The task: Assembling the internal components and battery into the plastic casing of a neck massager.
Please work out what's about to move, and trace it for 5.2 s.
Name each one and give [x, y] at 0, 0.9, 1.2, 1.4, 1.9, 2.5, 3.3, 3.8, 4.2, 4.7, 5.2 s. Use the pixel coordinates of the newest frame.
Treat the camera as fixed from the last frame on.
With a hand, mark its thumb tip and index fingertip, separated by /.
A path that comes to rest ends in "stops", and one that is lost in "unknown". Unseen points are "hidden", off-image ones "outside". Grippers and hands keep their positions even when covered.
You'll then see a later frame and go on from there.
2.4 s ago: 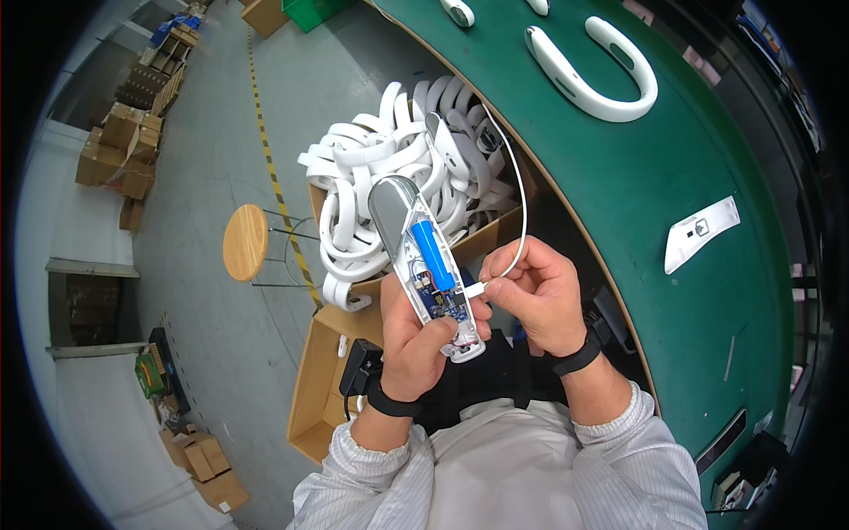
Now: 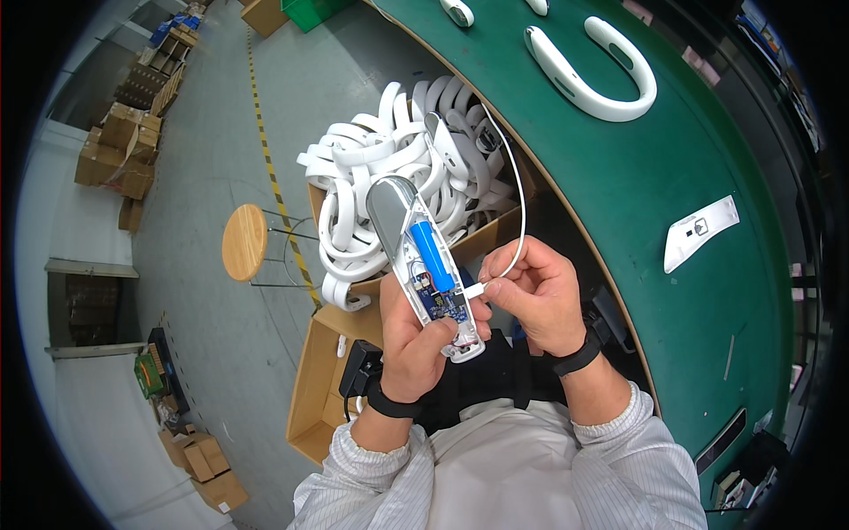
white neck massager with exposed blue battery: hidden [440, 283] [445, 285] [464, 284] [465, 281] [459, 299] [472, 298] [472, 302] [471, 301] [469, 299] [464, 303]
right hand: [490, 286]/[495, 270] [502, 273]/[504, 255] [482, 366]/[500, 302] [503, 347]/[524, 298] [529, 341]/[533, 294] [544, 338]/[533, 277] [547, 329]/[547, 287] [545, 333]/[547, 295] [544, 333]/[547, 298] [525, 340]/[534, 308] [516, 352]/[525, 315]

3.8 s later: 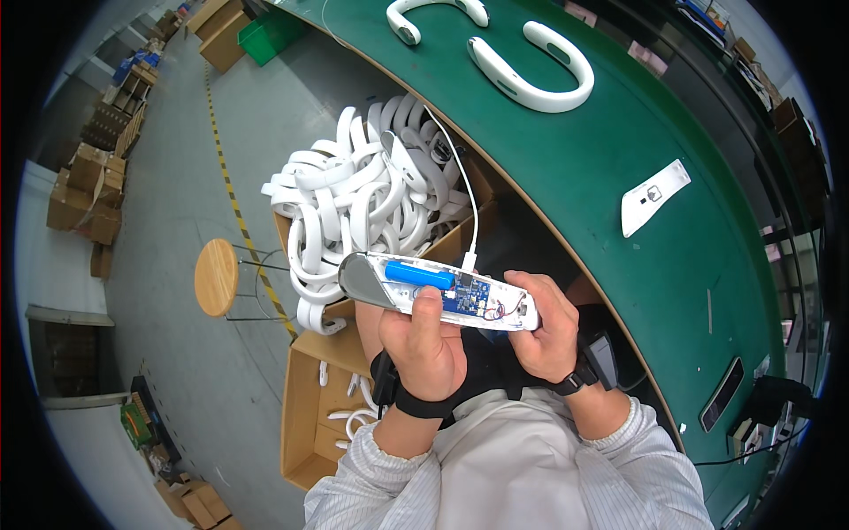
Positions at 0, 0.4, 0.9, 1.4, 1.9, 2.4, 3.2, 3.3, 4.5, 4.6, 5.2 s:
white neck massager with exposed blue battery: [443, 290] [442, 289] [440, 288] [436, 291] [434, 292] [433, 292] [427, 294] [426, 295] [469, 324] [483, 328] [521, 335]
left hand: [422, 289]/[431, 267] [424, 288]/[431, 267] [412, 282]/[435, 263] [402, 279]/[427, 262] [398, 280]/[424, 263] [408, 284]/[426, 268] [419, 293]/[425, 278] [423, 293]/[428, 281] [466, 328]/[481, 307] [482, 331]/[495, 312] [528, 349]/[534, 334]
right hand: [519, 314]/[514, 274] [518, 313]/[514, 277] [501, 323]/[503, 287] [494, 334]/[496, 294] [491, 337]/[493, 295] [492, 337]/[495, 297] [468, 251]/[473, 271] [468, 251]/[473, 271] [511, 382]/[485, 294] [521, 389]/[498, 300] [539, 399]/[514, 329]

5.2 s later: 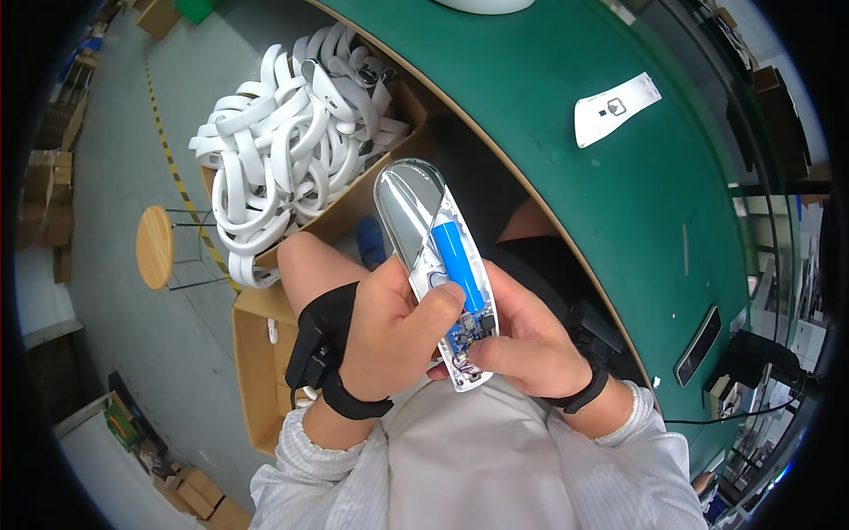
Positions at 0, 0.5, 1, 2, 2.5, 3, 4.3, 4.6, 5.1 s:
white neck massager with exposed blue battery: [443, 272] [448, 267] [444, 265] [397, 260] [399, 250] [398, 249] [396, 269] [396, 269] [387, 262]
right hand: [474, 356]/[436, 263] [472, 352]/[436, 273] [467, 345]/[429, 288] [437, 371]/[432, 286] [449, 358]/[443, 295] [451, 359]/[440, 292] [464, 369]/[443, 315] [467, 364]/[443, 317] [471, 353]/[443, 317]

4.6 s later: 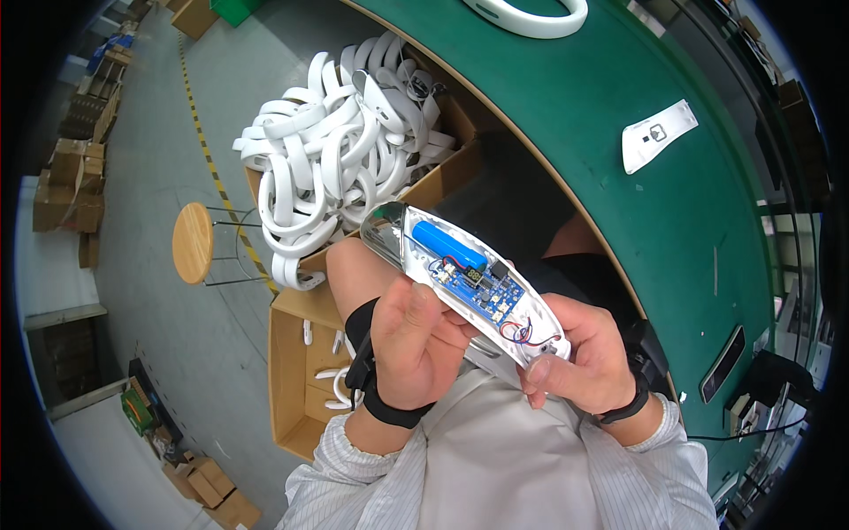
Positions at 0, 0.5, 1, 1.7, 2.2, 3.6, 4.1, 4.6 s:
white neck massager with exposed blue battery: [467, 281] [462, 274] [456, 276] [445, 304] [444, 305] [461, 315] [483, 311] [487, 298]
left hand: [416, 286]/[455, 239] [418, 288]/[445, 231] [417, 297]/[448, 241] [466, 363]/[438, 261] [468, 367]/[440, 260] [505, 376]/[463, 261] [551, 366]/[509, 270] [548, 350]/[465, 234]
right hand: [526, 369]/[505, 326] [533, 358]/[506, 326] [537, 353]/[510, 331] [545, 355]/[502, 320] [543, 351]/[502, 321] [563, 347]/[508, 329] [572, 345]/[521, 327] [582, 335]/[514, 325]

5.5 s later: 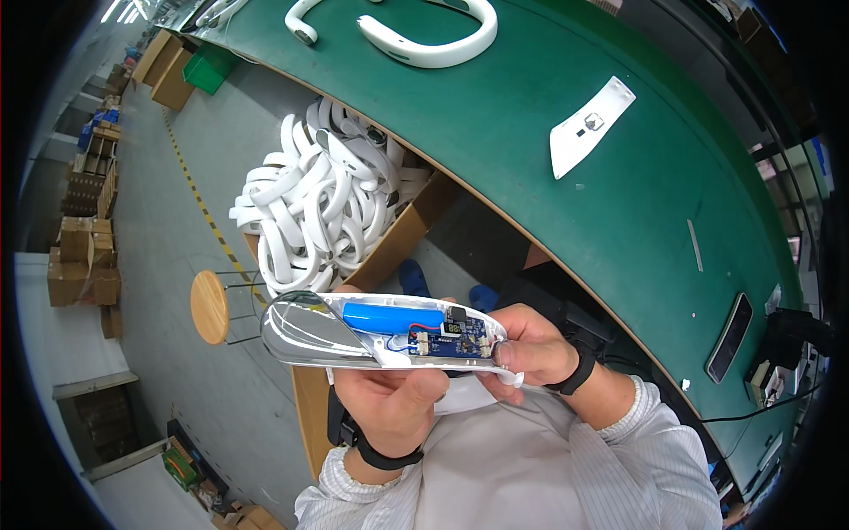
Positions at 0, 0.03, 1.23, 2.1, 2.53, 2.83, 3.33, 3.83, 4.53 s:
white neck massager with exposed blue battery: [398, 333] [398, 334] [416, 384] [393, 322] [404, 328] [402, 324] [410, 300] [415, 284] [424, 280]
left hand: [435, 374]/[390, 293] [436, 379]/[383, 290] [501, 429]/[442, 316] [391, 362]/[389, 286] [372, 352]/[393, 275] [364, 335]/[409, 263] [404, 321]/[422, 272] [404, 316]/[422, 274] [404, 302]/[419, 258]
right hand: [499, 354]/[454, 356] [499, 354]/[454, 357] [509, 359]/[438, 356] [484, 357]/[454, 355] [474, 436]/[448, 370] [467, 438]/[443, 360] [467, 401]/[440, 350] [468, 396]/[447, 318] [466, 380]/[457, 280]

